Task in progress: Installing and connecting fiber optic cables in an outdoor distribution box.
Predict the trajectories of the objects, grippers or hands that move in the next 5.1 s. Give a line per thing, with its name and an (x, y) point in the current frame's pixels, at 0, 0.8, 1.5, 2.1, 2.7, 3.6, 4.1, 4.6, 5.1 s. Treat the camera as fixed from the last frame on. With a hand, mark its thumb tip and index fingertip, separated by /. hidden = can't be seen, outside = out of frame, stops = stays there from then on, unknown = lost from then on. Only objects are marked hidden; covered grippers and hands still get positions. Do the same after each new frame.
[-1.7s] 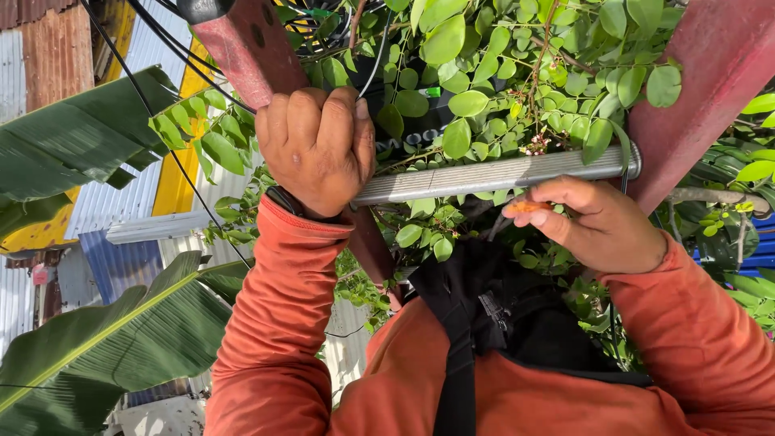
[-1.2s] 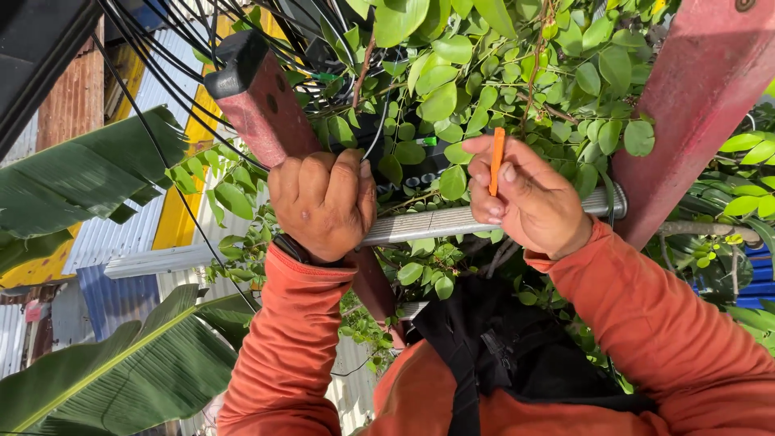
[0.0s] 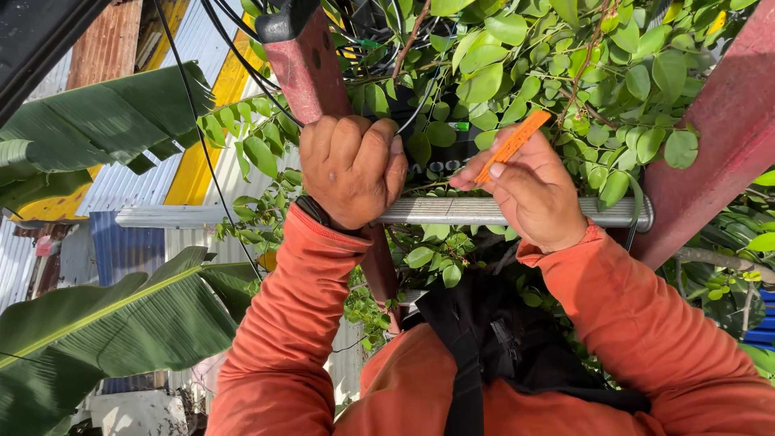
long orange hinged fiber stripping tool: (513, 144) (494, 128) (557, 42) (556, 47) (520, 89) (338, 125) (393, 163) (390, 189) (325, 157)
thin black fiber optic cable: (272, 97) (359, 132) (380, 100) (385, 103) (342, 115) (513, 111) (398, 96) (406, 80) (451, 104)
left hand: (396, 139)/(391, 123) (384, 188)/(379, 156) (424, 116)/(428, 103) (427, 114)/(432, 109) (428, 190)/(447, 151) (312, 149)/(352, 107) (369, 178)/(406, 142) (390, 209)/(422, 187) (324, 182)/(330, 123)
right hand: (492, 171)/(489, 156) (478, 141)/(474, 122) (538, 71)/(538, 50) (536, 75)/(534, 55) (504, 121)/(499, 103) (474, 146)/(633, 54) (446, 137)/(467, 117) (426, 164)/(430, 143) (442, 216)/(444, 201)

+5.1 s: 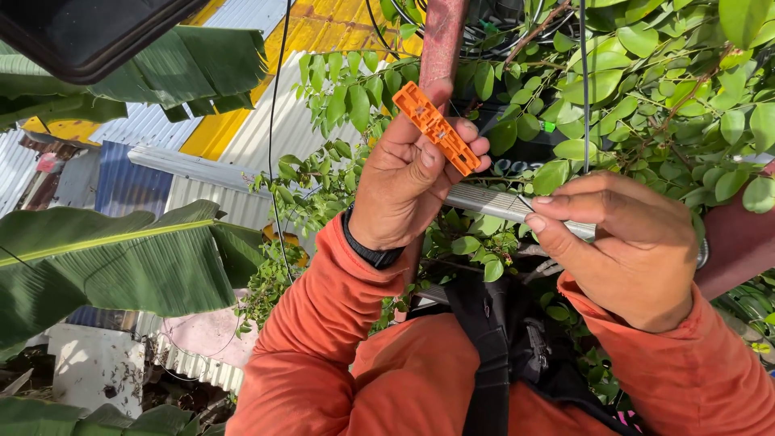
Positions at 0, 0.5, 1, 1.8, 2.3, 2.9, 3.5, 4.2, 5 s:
long orange hinged fiber stripping tool: (436, 128) (431, 108) (442, 118) (439, 117) (442, 118) (441, 119) (460, 141) (466, 152) (477, 160)
left hand: (431, 151)/(447, 99) (425, 132)/(434, 73) (436, 143)/(440, 77) (436, 143)/(435, 81) (439, 147)/(426, 89) (436, 148)/(428, 89) (462, 167)/(439, 82) (468, 177)/(440, 99) (465, 170)/(451, 124)
right hand: (535, 214)/(546, 199) (530, 222)/(541, 211) (527, 216)/(539, 200) (542, 223)/(555, 208) (534, 220)/(547, 205) (527, 220)/(541, 206) (514, 199)/(526, 185) (512, 199)/(519, 180) (504, 200)/(509, 182)

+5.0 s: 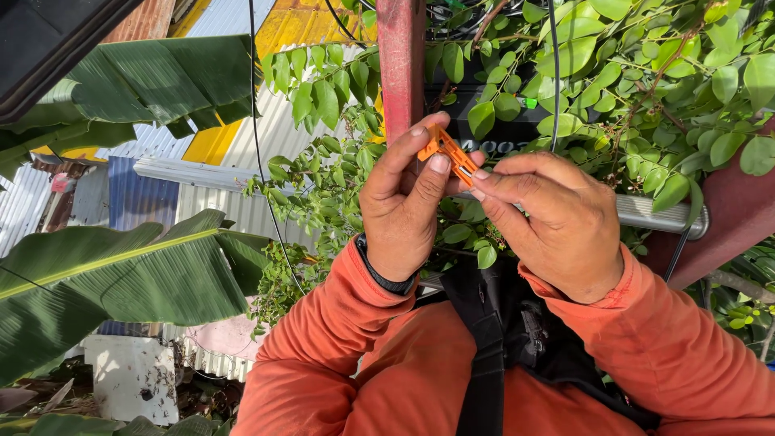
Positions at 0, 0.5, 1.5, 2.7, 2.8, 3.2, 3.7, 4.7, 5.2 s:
long orange hinged fiber stripping tool: (449, 155) (451, 157) (451, 165) (419, 139) (397, 125) (381, 170) (403, 175) (413, 184) (387, 173)
thin black fiber optic cable: (556, 87) (565, 90) (558, 92) (562, 98) (566, 102) (577, 112) stops
left hand: (439, 167)/(418, 120) (409, 148)/(452, 128) (454, 169)/(456, 138) (412, 138)/(418, 112) (383, 123)/(388, 97) (392, 163)/(383, 155) (459, 181)/(412, 160) (469, 194)/(419, 167) (445, 175)/(394, 157)
right hand: (481, 193)/(483, 175) (483, 194)/(482, 173) (484, 198)/(488, 185) (492, 206)/(492, 189) (498, 213)/(498, 196) (512, 219)/(515, 204) (508, 223)/(511, 205) stops

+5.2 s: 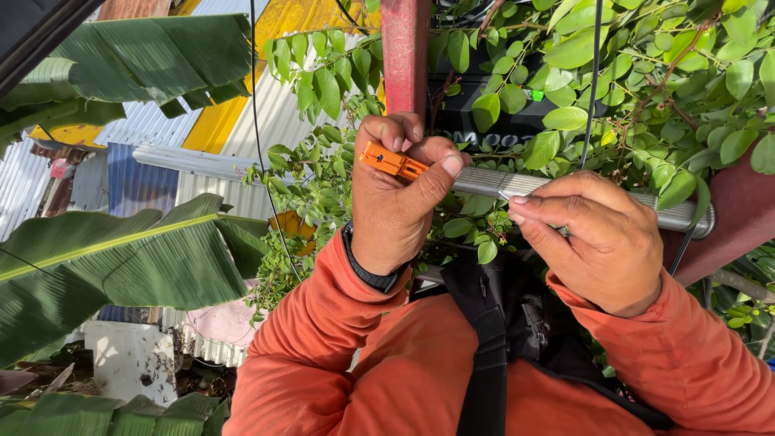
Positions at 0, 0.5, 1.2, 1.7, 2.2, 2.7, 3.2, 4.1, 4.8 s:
long orange hinged fiber stripping tool: (395, 163) (330, 153) (391, 154) (391, 155) (385, 154) (386, 156) (403, 200) hidden (467, 108)
thin black fiber optic cable: (592, 104) (606, 100) (605, 73) (608, 66) (618, 67) (631, 58) (605, 85) (611, 82) (595, 81)
left hand: (455, 166)/(402, 146) (386, 142)/(339, 142) (419, 140)/(393, 126) (422, 143)/(400, 135) (423, 144)/(403, 133) (424, 144)/(404, 134) (424, 195)/(409, 168) (482, 112)/(483, 102) (559, 172)/(575, 150)
right hand: (517, 217)/(521, 202) (546, 186)/(558, 170) (542, 154)/(551, 147) (545, 154)/(553, 144) (558, 140)/(569, 134) (577, 138)/(582, 136) (569, 150)/(578, 147) (587, 142)/(595, 138) (567, 153)/(576, 148)

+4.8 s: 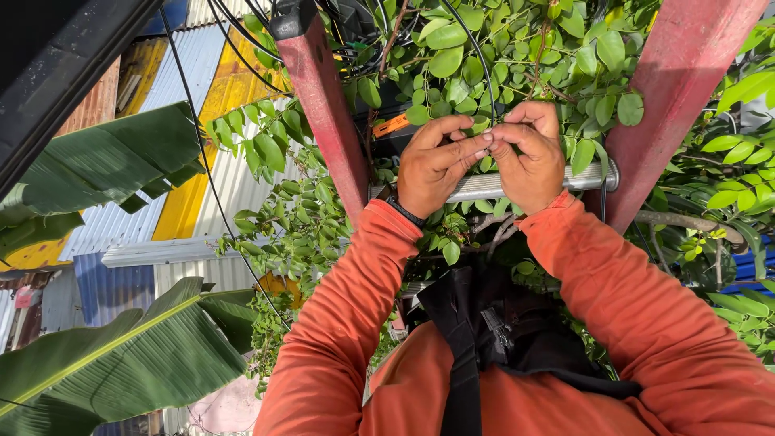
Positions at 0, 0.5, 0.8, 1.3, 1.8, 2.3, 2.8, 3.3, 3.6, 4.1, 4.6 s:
small orange connector cap: hidden hidden hidden hidden hidden hidden (461, 132) (459, 135) (435, 141) (422, 141) (423, 145)
thin black fiber optic cable: (487, 75) (379, 83) (369, 80) (366, 81) (362, 82) (365, 78) (339, 81) (344, 86) (342, 90) (343, 96) (342, 99)
left hand: (484, 156)/(488, 134) (389, 120)/(384, 113) (403, 124)/(396, 116) (401, 129)/(394, 121) (404, 131)/(394, 122) (403, 133)/(394, 125) (390, 131)/(385, 123) (405, 140)/(393, 133) (411, 147)/(400, 142) (410, 150)/(403, 149) (412, 155)/(401, 152)
right hand: (487, 138)/(492, 132) (469, 110)/(467, 101) (456, 110)/(448, 103) (441, 99)/(431, 101) (427, 110)/(424, 96) (440, 105)/(435, 103) (472, 135)/(465, 125) (466, 135)/(458, 129) (444, 139)/(437, 134) (433, 142)/(423, 133) (430, 145)/(424, 133)

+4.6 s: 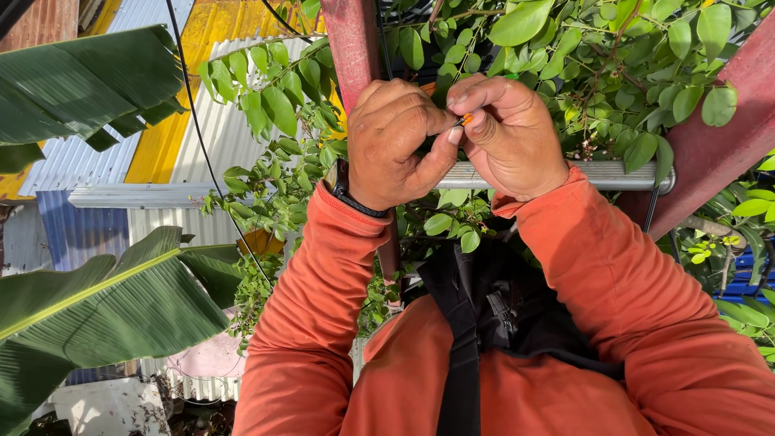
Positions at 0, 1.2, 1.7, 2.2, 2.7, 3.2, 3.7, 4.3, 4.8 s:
small orange connector cap: (467, 119) (463, 145) (461, 153) (470, 154) (470, 160) (476, 145) (475, 122) stops
thin black fiber optic cable: (384, 51) (373, 61) (372, 63) (367, 69) (383, 75) (463, 151) (464, 129) stops
left hand: (458, 130)/(446, 126) (451, 160)/(436, 157) (449, 162)/(434, 160) (449, 167)/(438, 159) (446, 178)/(436, 171) (464, 170)/(450, 161) (457, 138)/(455, 129) (452, 141)/(456, 131) (449, 144)/(457, 131)
right hand: (477, 121)/(471, 105) (463, 149)/(464, 145) (461, 151)/(464, 141) (458, 151)/(464, 142) (455, 165)/(464, 153) (465, 159)/(469, 143) (471, 138)/(482, 125) (472, 128)/(479, 122) (475, 130)/(478, 125)

